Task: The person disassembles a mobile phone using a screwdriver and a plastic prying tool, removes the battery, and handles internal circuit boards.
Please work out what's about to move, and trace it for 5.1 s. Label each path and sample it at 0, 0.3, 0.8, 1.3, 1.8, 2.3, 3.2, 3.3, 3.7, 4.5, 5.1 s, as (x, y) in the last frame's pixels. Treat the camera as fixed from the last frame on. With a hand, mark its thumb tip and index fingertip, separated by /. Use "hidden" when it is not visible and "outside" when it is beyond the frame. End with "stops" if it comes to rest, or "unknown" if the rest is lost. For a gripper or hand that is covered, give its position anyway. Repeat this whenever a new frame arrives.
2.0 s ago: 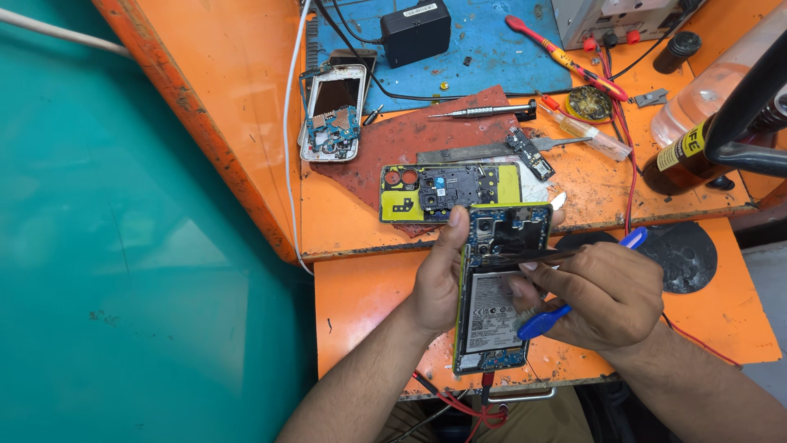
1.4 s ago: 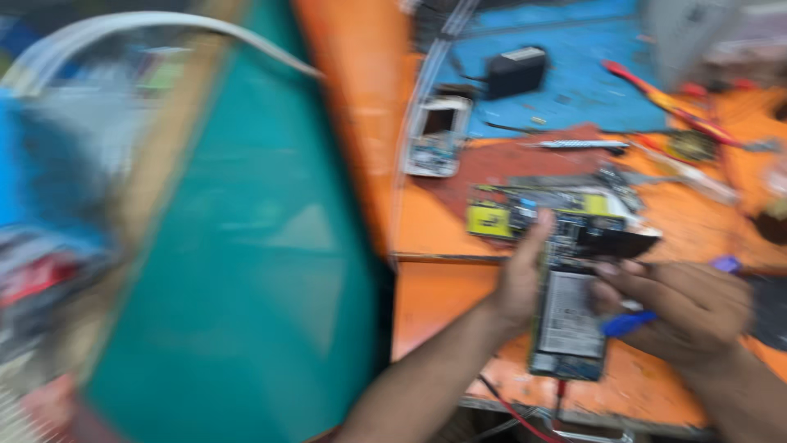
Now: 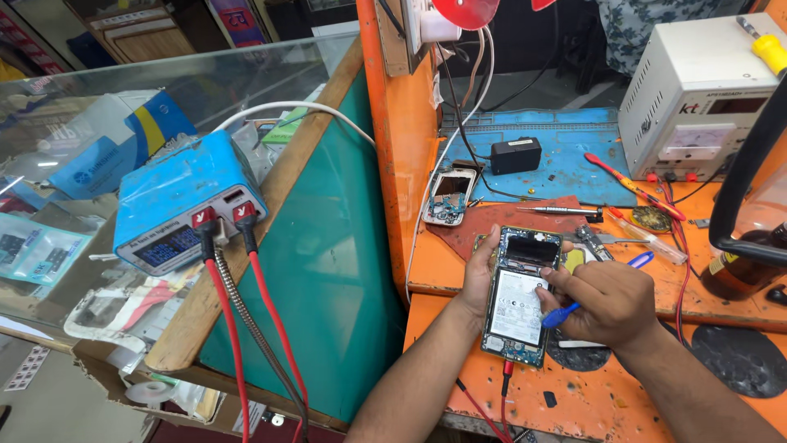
opened yellow-edged smartphone: (521, 295) (528, 296) (508, 279) (515, 286) (517, 287) (514, 289) (562, 264) (567, 262) (566, 267) (563, 265) (555, 285)
blue and white toothbrush: (595, 290) (592, 284) (614, 276) (639, 237) (608, 239) (609, 251) stops
red multi-head charging cable: (504, 400) (504, 400) (504, 400) (504, 400) (504, 400) (504, 400) (504, 400) (504, 400) (537, 393) (534, 388) (570, 402)
left hand: (491, 222)/(563, 249) (496, 225)/(564, 247) (465, 221)/(538, 227) (476, 226)/(546, 232) (479, 227)/(550, 236) (470, 229)/(534, 240) (506, 253)/(547, 244) (522, 276)/(550, 258) (533, 352)/(552, 350) (537, 349)/(552, 342) (531, 257)/(561, 241)
right hand: (546, 287)/(548, 273) (529, 295)/(555, 281) (569, 320)/(600, 284) (623, 275)/(645, 268) (596, 258)/(630, 270) (543, 286)/(523, 282) (554, 284)/(538, 273) (557, 280)/(542, 271) (555, 284)/(541, 284) (550, 286)/(538, 279) (570, 295)/(529, 279)

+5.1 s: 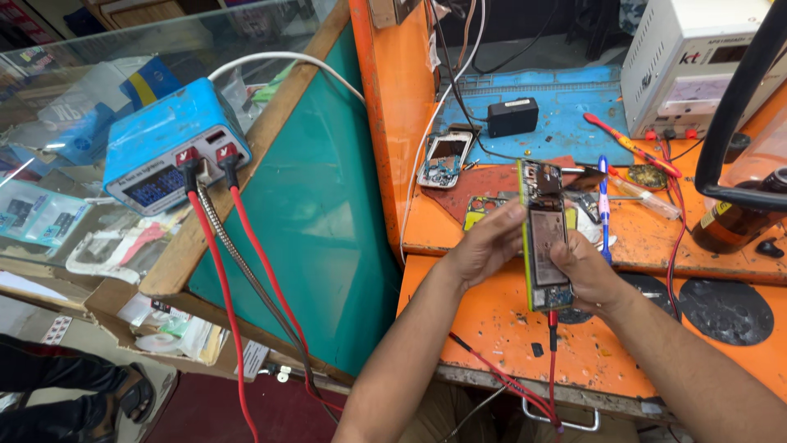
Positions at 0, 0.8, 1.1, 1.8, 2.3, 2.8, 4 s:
left hand: (520, 207)/(553, 193) (509, 193)/(528, 187) (513, 198)/(527, 203) (515, 199)/(530, 209) stops
right hand: (559, 246)/(521, 234) (585, 209)/(506, 222) (583, 213)/(503, 225) (582, 217)/(503, 231) (580, 218)/(506, 231) stops

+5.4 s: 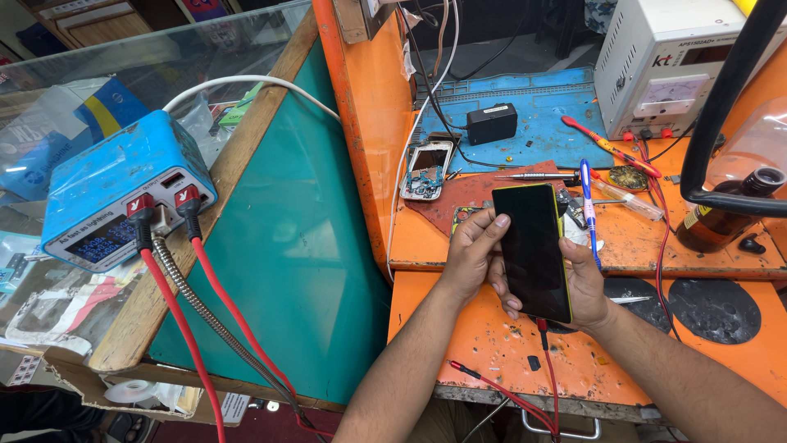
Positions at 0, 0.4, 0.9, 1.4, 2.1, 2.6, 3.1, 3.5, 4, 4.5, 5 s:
opened yellow-edged smartphone: (532, 252) (533, 253) (532, 253) (527, 248) (501, 245) (446, 224) (440, 218) (444, 220) (439, 222) (442, 220) (447, 218)
red multi-head charging cable: (551, 368) (551, 368) (551, 368) (551, 368) (551, 368) (540, 316) (548, 319) (554, 321) (550, 306) (558, 311) (559, 313)
left hand: (501, 216)/(516, 226) (500, 216)/(517, 224) (499, 215)/(516, 225) (505, 223)/(512, 214) (504, 244)/(519, 200) (434, 216)/(438, 174) (435, 214)/(463, 195) (456, 223)/(445, 169) (448, 224)/(435, 172) (453, 223)/(433, 171) (459, 229)/(449, 173)
right hand: (566, 235)/(497, 247) (567, 236)/(497, 246) (566, 236)/(496, 248) (562, 235)/(498, 247) (532, 249)/(522, 219) (516, 271)/(547, 279) (504, 269)/(504, 253) (506, 257)/(508, 249) (525, 244)/(510, 234) (517, 247)/(501, 258) (509, 256)/(502, 272)

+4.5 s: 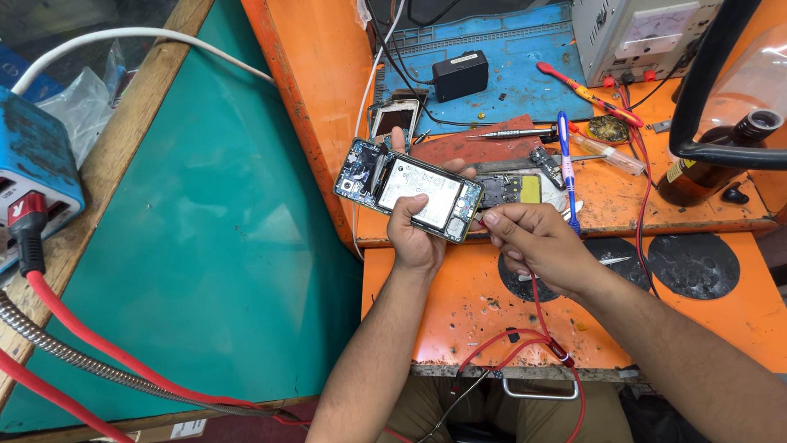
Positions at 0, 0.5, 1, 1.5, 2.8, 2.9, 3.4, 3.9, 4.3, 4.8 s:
opened yellow-edged smartphone: (408, 192) (414, 190) (435, 193) (445, 197) (450, 200) stops
red multi-head charging cable: (536, 295) (537, 298) (537, 305) (527, 325) (527, 329) stops
left hand: (420, 196)/(397, 136) (427, 203)/(414, 137) (442, 205)/(451, 139) (392, 185)/(475, 152) (396, 186)/(478, 155) stops
right hand: (493, 217)/(477, 229) (485, 228)/(479, 245) (483, 230)/(492, 248) (479, 250)/(482, 257) (477, 258)/(473, 258) stops

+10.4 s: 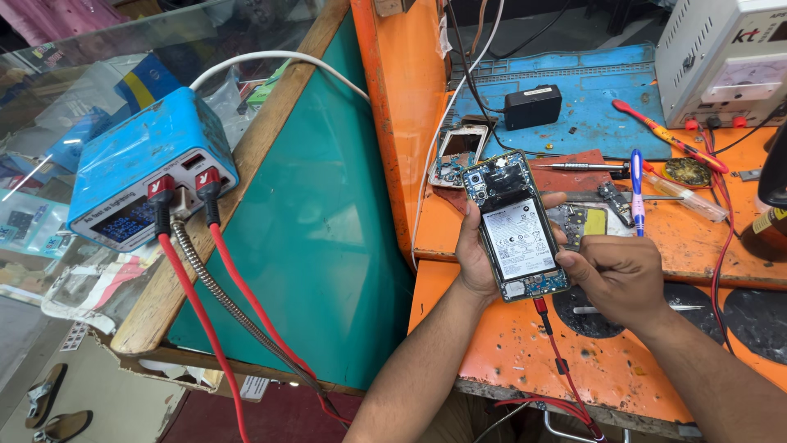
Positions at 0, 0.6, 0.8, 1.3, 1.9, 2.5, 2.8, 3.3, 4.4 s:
left hand: (461, 201)/(546, 189) (463, 200)/(559, 201) (464, 199)/(553, 195) (466, 198)/(556, 196) (465, 199)/(557, 199) (463, 197)/(550, 193) (465, 198)/(548, 187) (466, 200)/(549, 192) (475, 200)/(554, 191)
right hand: (561, 255)/(584, 281) (570, 262)/(602, 283) (565, 259)/(600, 283) (568, 255)/(587, 283) (578, 245)/(591, 275) (542, 281)/(549, 299) (547, 269)/(542, 296) (549, 272)/(545, 300) (540, 293)/(528, 296)

